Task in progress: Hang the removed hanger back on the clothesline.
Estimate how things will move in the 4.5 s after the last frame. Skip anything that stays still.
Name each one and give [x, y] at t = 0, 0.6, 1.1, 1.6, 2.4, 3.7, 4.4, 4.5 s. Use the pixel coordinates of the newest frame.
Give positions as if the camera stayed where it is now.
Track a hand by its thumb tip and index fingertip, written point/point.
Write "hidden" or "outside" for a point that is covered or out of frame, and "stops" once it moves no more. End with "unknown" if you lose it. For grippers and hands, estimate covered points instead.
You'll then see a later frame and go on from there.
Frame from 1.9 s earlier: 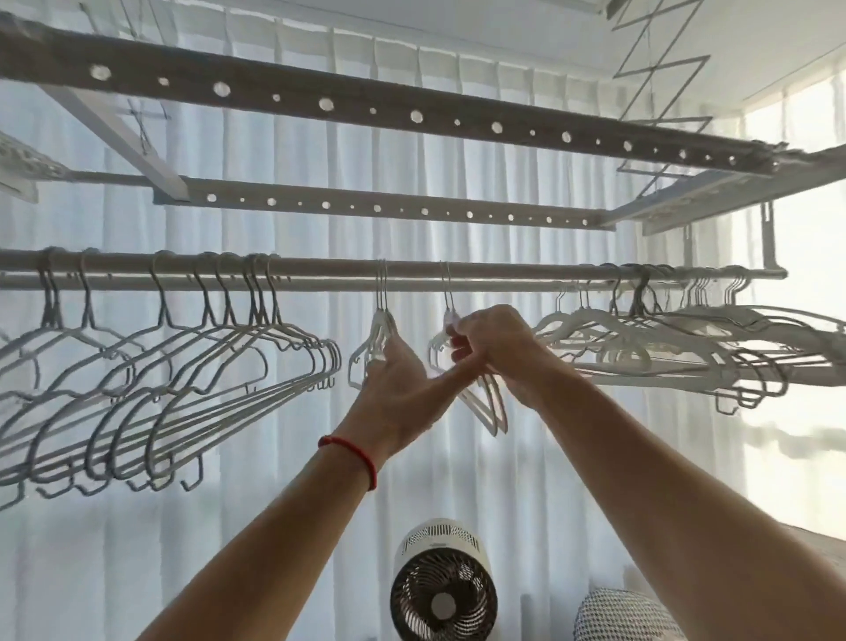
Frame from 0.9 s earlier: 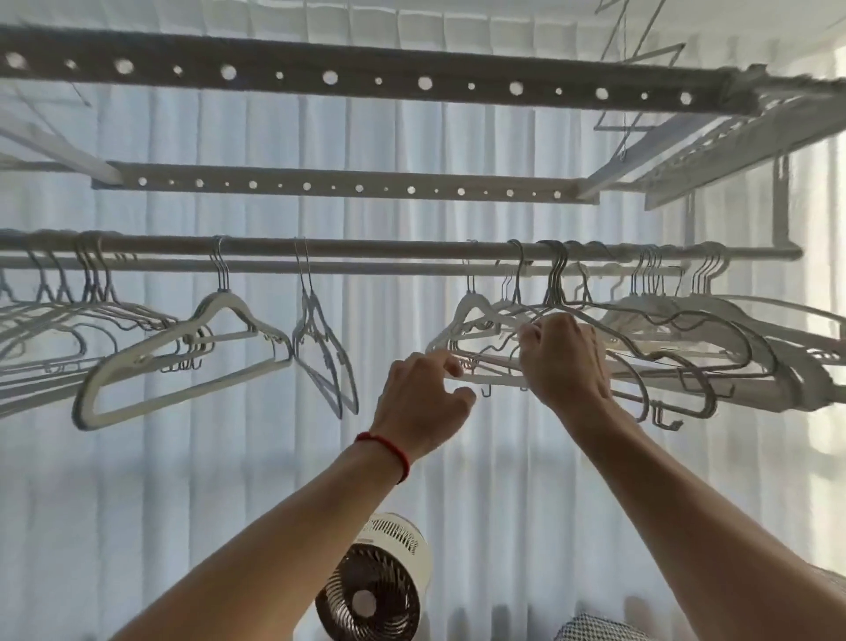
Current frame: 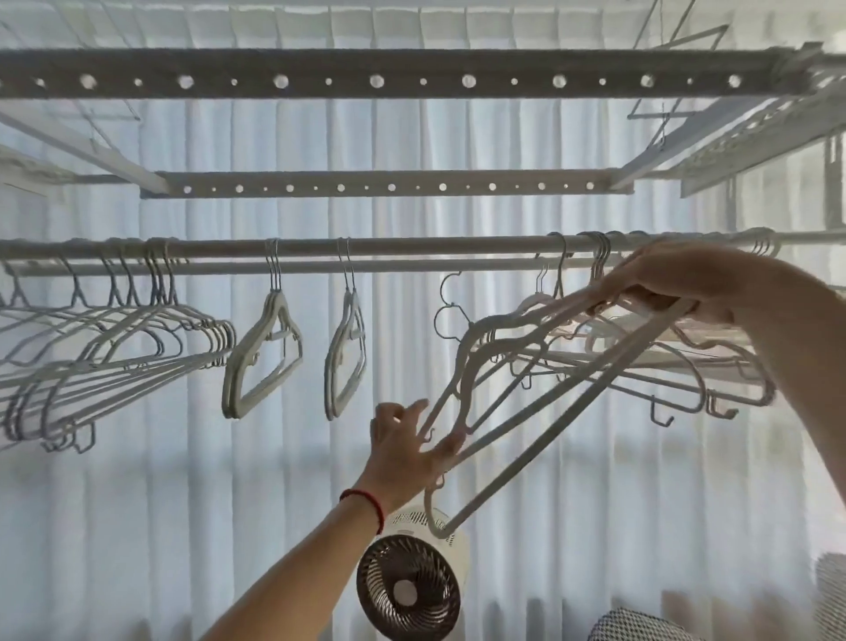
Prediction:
pair of white plastic hangers: [529, 383] [481, 418] [401, 371] [378, 318] [369, 347] stops
pair of gray wire hangers: hidden hidden hidden hidden [562, 337] [621, 340] stops
left hand: [465, 431]/[432, 398] [436, 424]/[443, 440] [409, 335]/[419, 335] [377, 301]/[390, 297] [469, 328]/[440, 270] [660, 327]/[660, 332] [652, 316]/[648, 329] [656, 323]/[662, 330]
right hand: [587, 305]/[603, 313] [561, 302]/[594, 295] [421, 309]/[412, 363] [393, 287]/[384, 312] [473, 345]/[470, 364] [739, 325]/[725, 318] [715, 317]/[699, 310] [705, 320]/[692, 311]

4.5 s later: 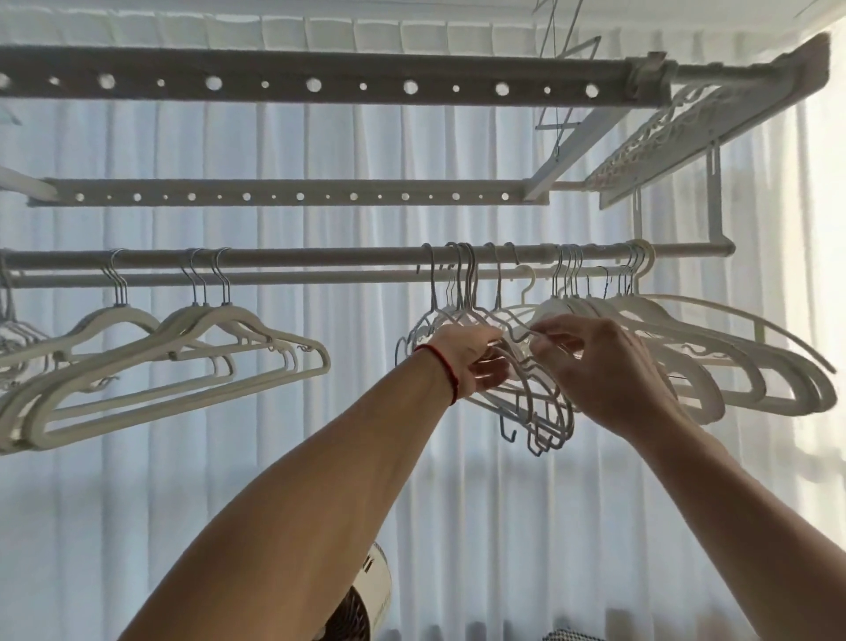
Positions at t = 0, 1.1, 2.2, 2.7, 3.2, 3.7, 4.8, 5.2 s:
pair of gray wire hangers: [456, 363] [437, 346] [240, 350] [229, 338] outside outside outside outside
left hand: [508, 339]/[508, 346] [458, 308]/[472, 313] [260, 312]/[244, 317] [241, 296]/[221, 294] unknown
right hand: [534, 337]/[528, 327] [526, 360]/[525, 347] [373, 360]/[369, 349] [316, 352]/[321, 338] [228, 452]/[233, 381] outside outside outside

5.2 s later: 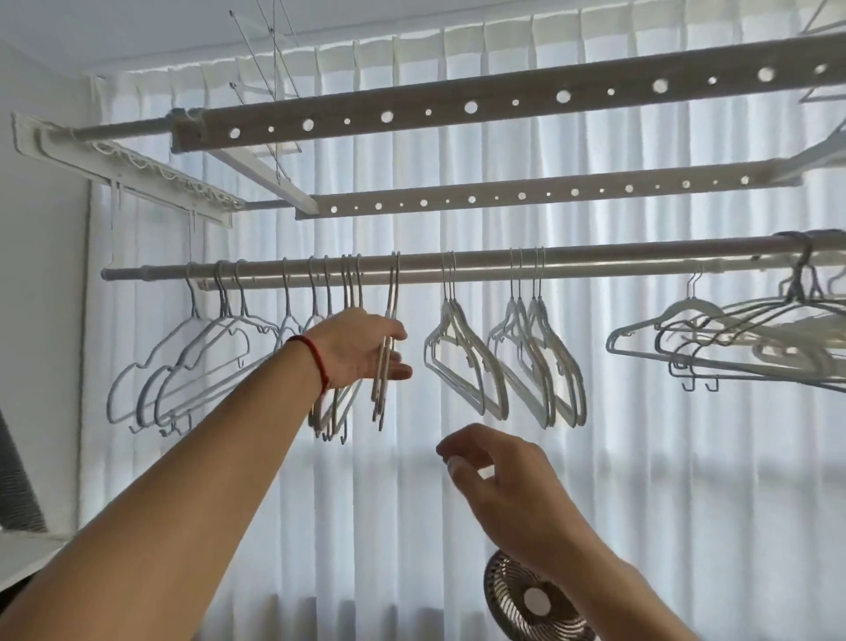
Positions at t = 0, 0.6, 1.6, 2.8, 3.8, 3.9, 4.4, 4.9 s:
pair of gray wire hangers: [386, 363] [511, 370] hidden hidden hidden hidden hidden hidden
pair of gray wire hangers: hidden outside [831, 350] [806, 361] [809, 336] [817, 339] [770, 341] [712, 377]
pair of gray wire hangers: hidden hidden hidden outside outside outside outside [836, 365]
left hand: [407, 336]/[395, 341] outside outside [816, 315]/[821, 330] [796, 317]/[823, 324] [808, 316]/[831, 326] [771, 320]/[783, 318] [737, 340]/[729, 351]
right hand: [454, 454]/[436, 447] outside outside outside outside outside outside outside

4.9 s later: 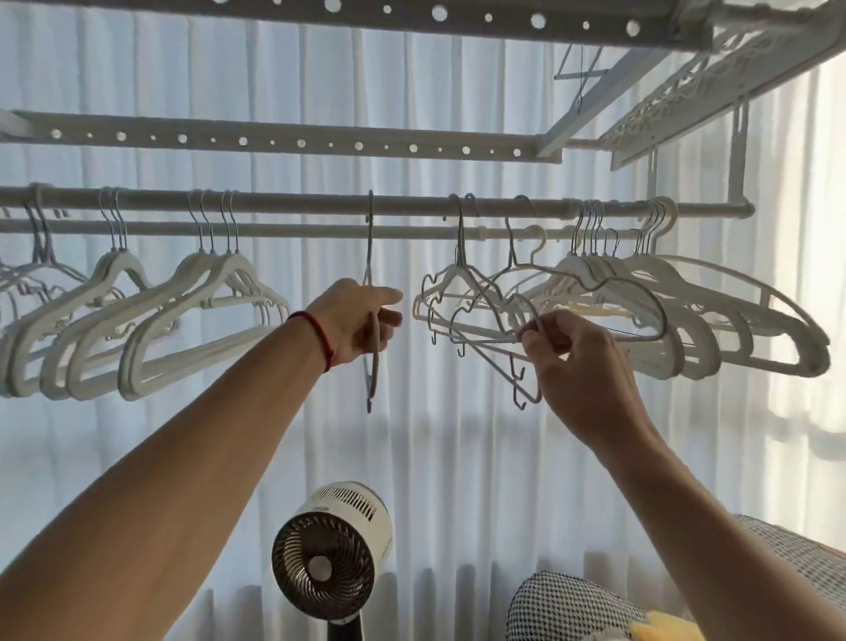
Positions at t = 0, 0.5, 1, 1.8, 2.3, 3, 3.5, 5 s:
pair of gray wire hangers: [371, 337] [385, 319] [414, 297] [340, 326] [356, 325] [337, 297] outside outside
pair of gray wire hangers: [496, 324] [513, 323] [522, 319] [467, 312] [490, 308] stops
left hand: [400, 299]/[393, 311] [499, 309]/[493, 330] [442, 277]/[461, 275] [366, 306]/[320, 290] [347, 341]/[313, 327] [320, 281]/[323, 283] outside outside
right hand: [531, 333]/[525, 342] [549, 339]/[528, 349] [558, 343]/[536, 362] [405, 311]/[412, 327] [415, 335]/[413, 336] [389, 327]/[373, 308] outside [16, 339]/[51, 302]

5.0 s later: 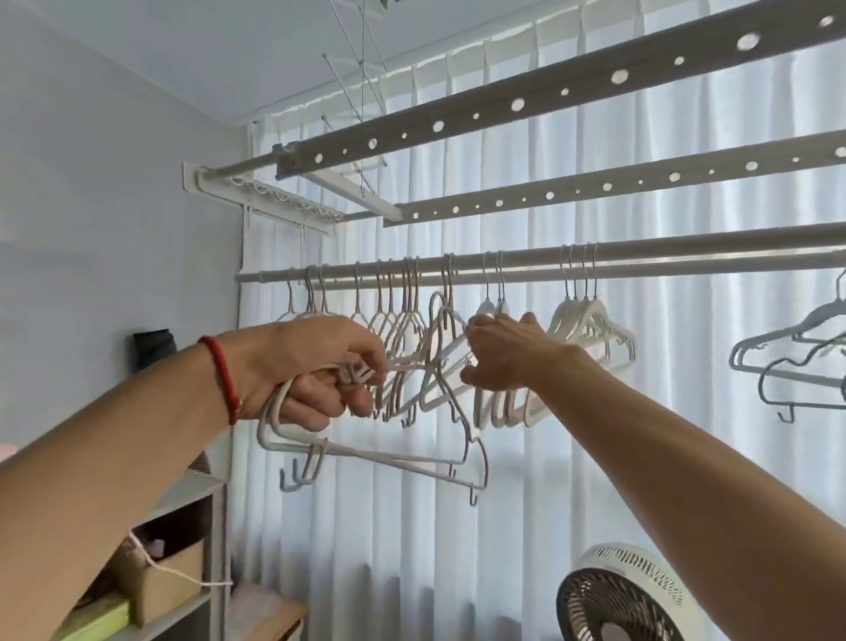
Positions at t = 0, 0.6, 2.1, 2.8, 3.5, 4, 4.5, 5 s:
bunch of white plastic hangers: [492, 363] [514, 368] [510, 354] stops
pair of gray wire hangers: [390, 416] [409, 388] [474, 353] [465, 353] stops
pair of gray wire hangers: [813, 373] [813, 373] [813, 373] outside outside outside outside outside
left hand: [388, 375]/[368, 379] [396, 347]/[376, 345] [508, 359]/[504, 324] outside outside outside outside outside
right hand: [465, 369]/[473, 341] [491, 349]/[512, 368] [557, 368]/[564, 338] outside outside outside outside outside

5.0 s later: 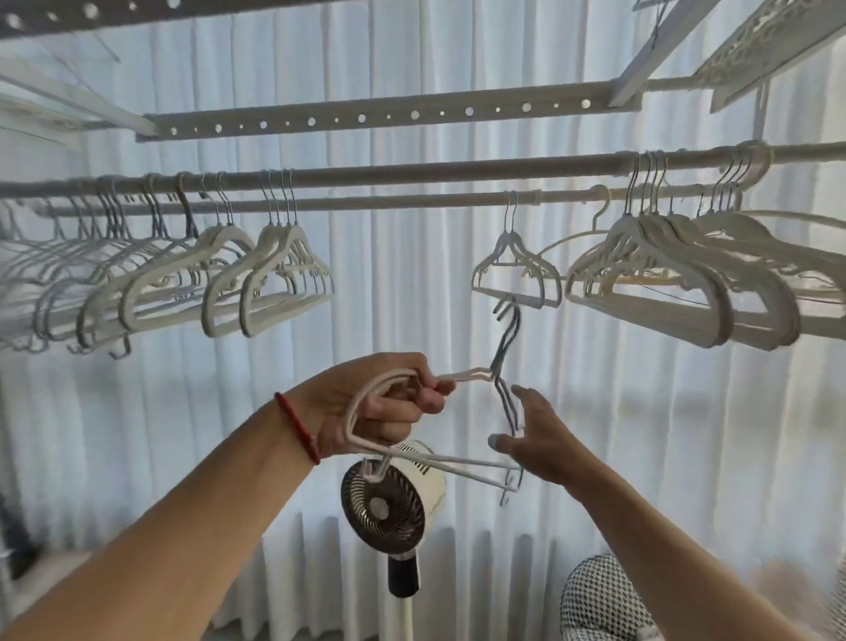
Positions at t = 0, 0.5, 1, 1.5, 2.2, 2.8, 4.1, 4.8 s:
bunch of white plastic hangers: [185, 278] [185, 278] [185, 278] [153, 270] [191, 281] [170, 277] outside outside
pair of gray wire hangers: [456, 426] [325, 541] [68, 592] outside [128, 409] [149, 417] outside [139, 233]
left hand: [437, 388]/[446, 390] [227, 526]/[257, 509] [107, 473]/[111, 487] [87, 279]/[98, 266] [200, 284]/[178, 249] [186, 282]/[180, 261] [97, 273]/[152, 296] [44, 255]/[75, 268]
right hand: [492, 438]/[504, 398] [403, 465]/[459, 488] [84, 529]/[99, 567] [7, 408]/outside [151, 329]/[134, 344] [173, 339]/[151, 357] outside [144, 192]/[123, 194]

